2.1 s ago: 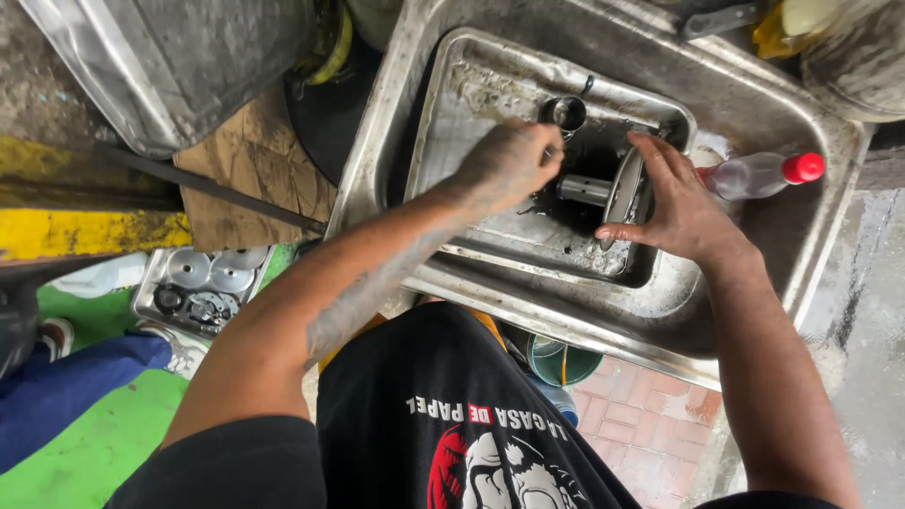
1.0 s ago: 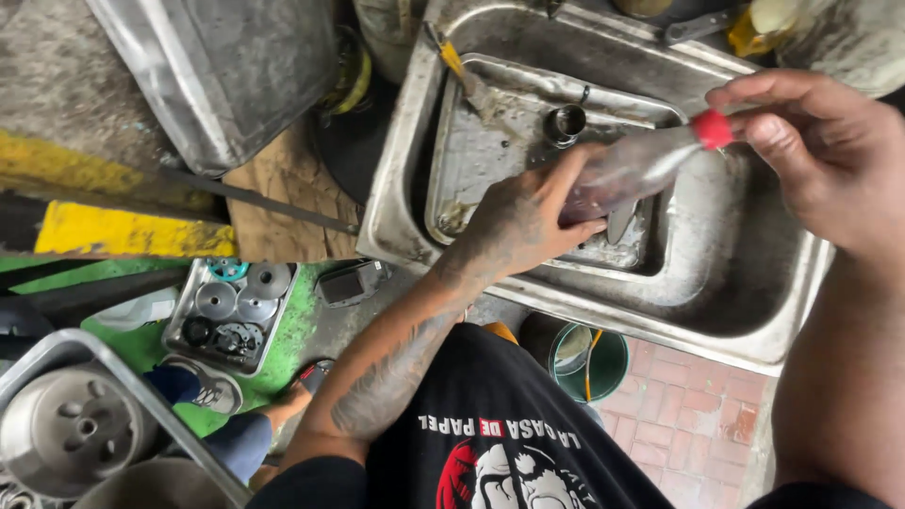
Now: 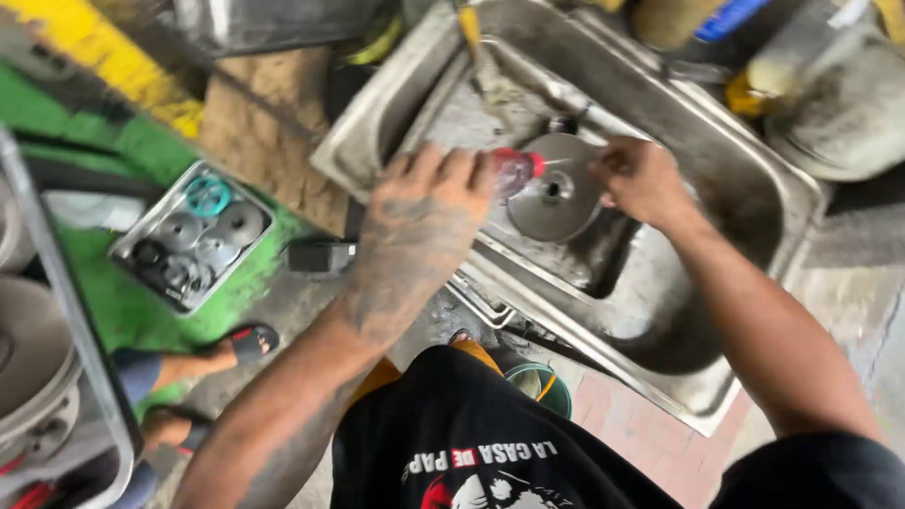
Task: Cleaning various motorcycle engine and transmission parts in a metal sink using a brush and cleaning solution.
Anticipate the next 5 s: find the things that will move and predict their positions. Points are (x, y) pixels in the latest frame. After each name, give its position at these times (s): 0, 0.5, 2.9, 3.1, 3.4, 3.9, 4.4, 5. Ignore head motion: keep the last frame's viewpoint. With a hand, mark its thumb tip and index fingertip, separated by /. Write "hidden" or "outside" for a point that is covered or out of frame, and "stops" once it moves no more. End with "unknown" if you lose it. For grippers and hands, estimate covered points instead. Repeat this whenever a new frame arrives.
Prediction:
metal pulley disc with shaft: (554, 188) (550, 179) (549, 136) stops
clear bottle with red cap: (506, 171) (518, 167) (701, 240) stops
steel tray of clutch parts with red spring: (50, 353) (50, 353) (314, 216) (314, 218) (353, 241) (358, 288) (348, 300) (370, 323)
left hand: (471, 183)/(482, 164) (488, 177)/(486, 163) (272, 159)/(321, 127) outside/(55, 213) (154, 218)/(152, 218) (85, 261)/(83, 281) (165, 320)/(177, 340) (290, 313)/(285, 333)
right hand: (593, 166)/(595, 162) (588, 170)/(583, 140) (476, 228)/(495, 247) (478, 228)/(494, 248) (498, 259)/(512, 268) (501, 315)/(516, 323) (502, 312)/(517, 318) (437, 352)/(446, 359)

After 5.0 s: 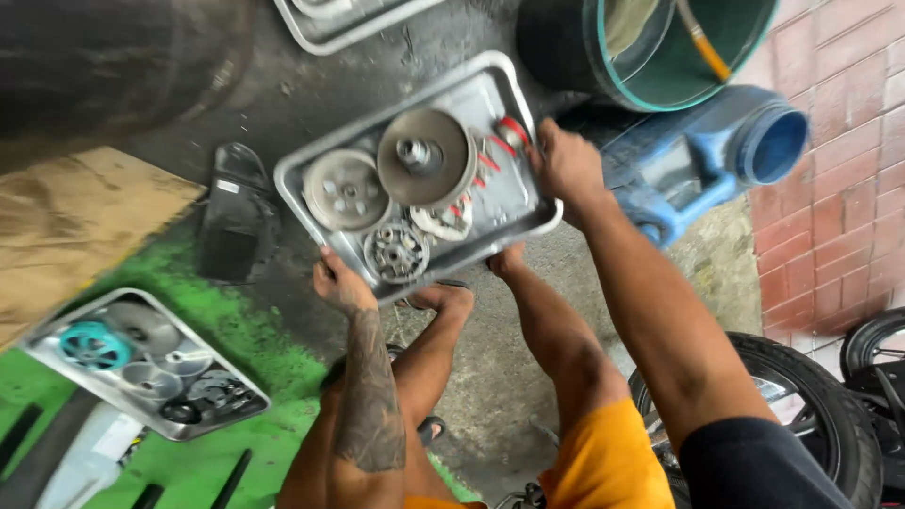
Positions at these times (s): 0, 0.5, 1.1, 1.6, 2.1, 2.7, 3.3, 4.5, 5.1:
steel tray of clutch parts with red spring: (417, 181) (460, 116) (468, 103) stops
left hand: (327, 247)/(345, 266) (389, 135)/(391, 156) (422, 191)/(411, 184) (356, 494)/(331, 485) unknown
right hand: (531, 148)/(548, 145) (543, 119)/(548, 117) (536, 145)/(538, 131) (634, 418)/(627, 397) unknown

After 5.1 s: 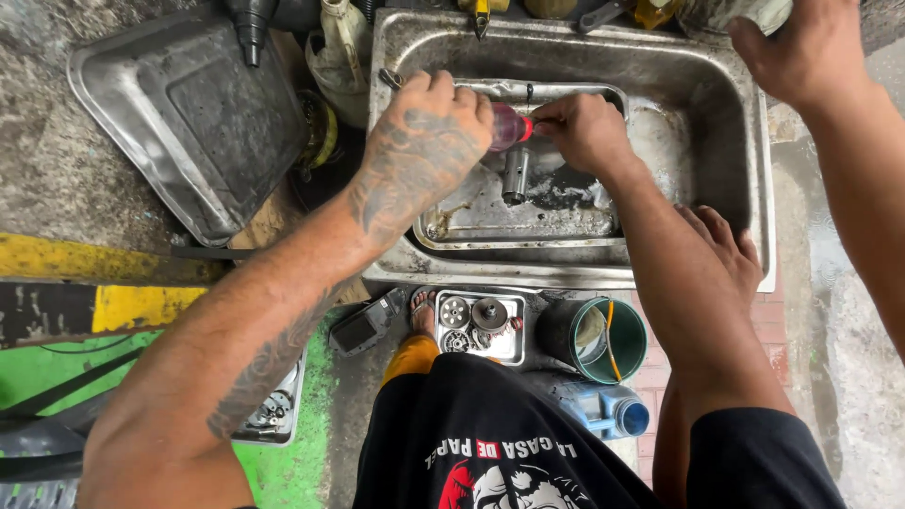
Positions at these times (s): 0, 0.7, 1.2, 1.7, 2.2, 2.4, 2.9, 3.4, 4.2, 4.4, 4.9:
metal pulley disc with shaft: (519, 148) (513, 151) (516, 156) (526, 150) (518, 148) (511, 142) (512, 150) (520, 112) (541, 99) (536, 101) (524, 101)
clear bottle with red cap: (501, 126) (459, 137) (496, 137) (472, 112) (445, 111) (474, 113) (459, 124) (428, 119) (445, 134) (446, 117) (422, 99)
left hand: (457, 129)/(460, 93) (420, 130)/(429, 117) (458, 139)/(454, 122) (440, 119)/(427, 99) (419, 125)/(408, 89) (434, 115)/(429, 86) (422, 120)/(413, 111) (394, 122)/(383, 107) (417, 143)/(415, 123) (415, 130)/(415, 108) (403, 108)/(385, 87)
right hand: (538, 127)/(528, 119) (536, 128)/(532, 116) (527, 125)/(526, 116) (545, 138)/(549, 124) (529, 116)/(527, 105) (520, 122)/(506, 104) (518, 131)/(515, 134) (545, 100)/(540, 90) (570, 92)/(570, 80) (567, 94)/(565, 84) (557, 90)/(560, 82)

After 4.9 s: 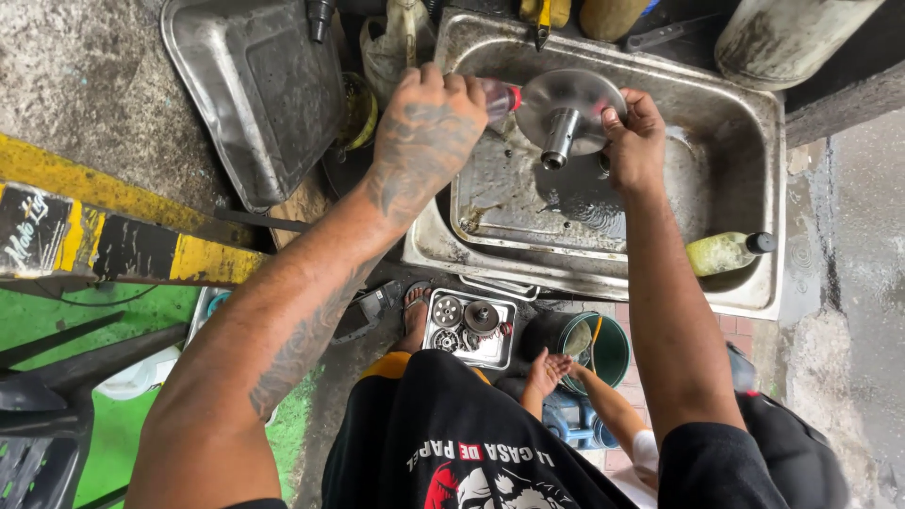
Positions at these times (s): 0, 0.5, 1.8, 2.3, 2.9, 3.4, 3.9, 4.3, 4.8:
metal pulley disc with shaft: (568, 115) (561, 103) (589, 123) (508, 221) (436, 307) (268, 370) (248, 360) (231, 375) (231, 375)
clear bottle with red cap: (493, 99) (523, 117) (432, 183) (316, 410) (188, 485) (273, 457) (293, 448) (278, 424) (285, 412)
left hand: (471, 104)/(458, 83) (476, 121)/(480, 85) (437, 237)/(410, 198) (341, 425)/(293, 407) (185, 472)/(152, 482) (264, 433)/(240, 448) (275, 427)/(246, 436) (262, 409)/(246, 413) (302, 421)/(272, 405)
right hand: (604, 109)/(610, 102) (573, 127)/(572, 122) (687, 107)/(639, 88) unknown

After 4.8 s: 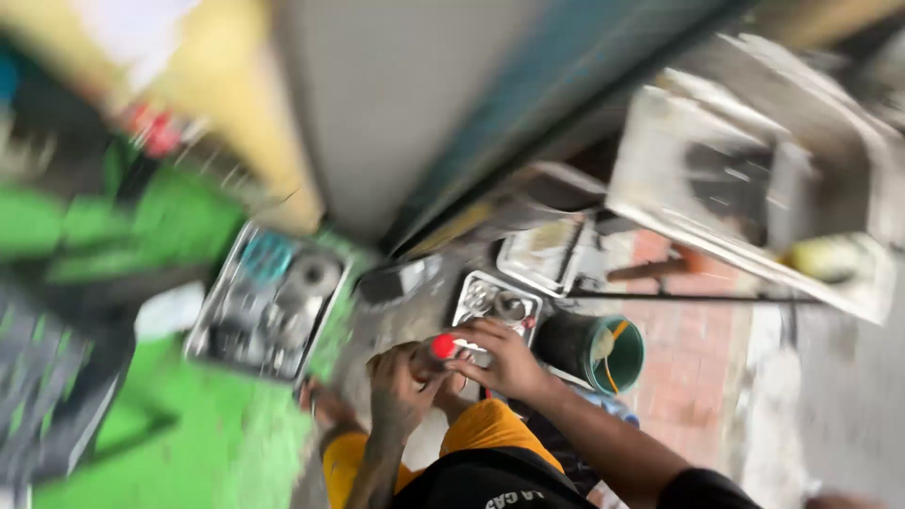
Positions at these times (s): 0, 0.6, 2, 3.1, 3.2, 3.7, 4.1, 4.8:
clear bottle with red cap: (430, 358) outside (860, 219) stops
yellow-handled paintbrush: hidden (857, 90) (746, 161) (780, 143) (785, 147) (838, 64) (850, 65) (846, 93)
small metal sleeve: hidden hidden (781, 177) (792, 169) (797, 168) (797, 144) (818, 136) (828, 132)
left hand: (447, 370)/(420, 348) (714, 251)/(719, 210) (714, 175)/(727, 170) (769, 163)/(770, 165) (781, 152)/(781, 153) (842, 72)/(850, 64) (842, 88)/(855, 81) (842, 112)/(852, 108)
right hand: (446, 367)/(448, 333) outside (764, 193)/(780, 165) (772, 178)/(790, 156) (778, 178)/(803, 150) (785, 164)/(809, 132) (796, 159)/(824, 120) (799, 153)/(843, 123)

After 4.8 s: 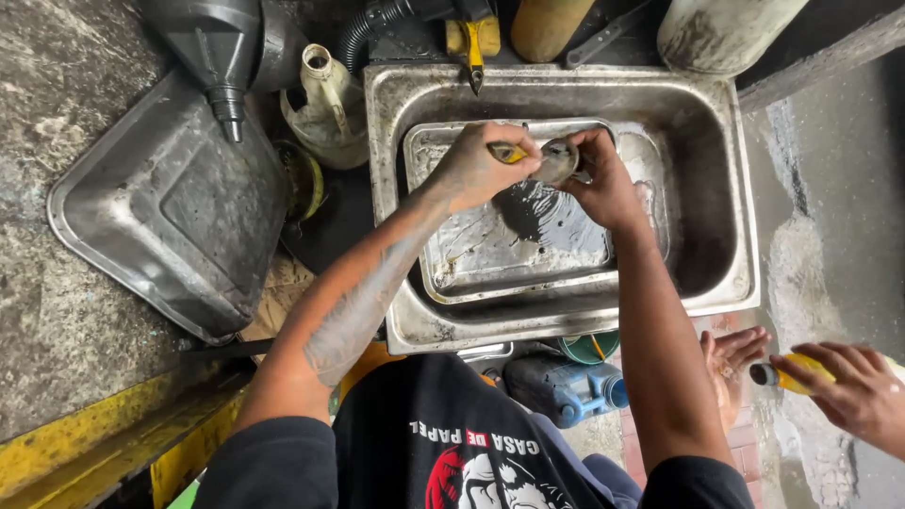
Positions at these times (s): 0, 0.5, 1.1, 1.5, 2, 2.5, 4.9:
yellow-handled paintbrush: (523, 156) (510, 152) (520, 138) (530, 143) (545, 171) (537, 206) (391, 229)
small metal sleeve: (561, 158) (578, 175) (576, 179) (571, 179) (585, 157) (557, 176) (515, 242)
left hand: (532, 171)/(537, 165) (516, 159)/(517, 157) (528, 145)/(528, 137) (540, 151)/(541, 145) (550, 183)/(559, 176) (549, 209)/(564, 201) (453, 227)/(439, 224)
right hand: (546, 188)/(570, 145) (565, 200)/(588, 137) (591, 189)/(563, 146) (580, 194)/(553, 173) (599, 160)/(574, 132) (575, 160)/(552, 165) (519, 256)/(512, 253)

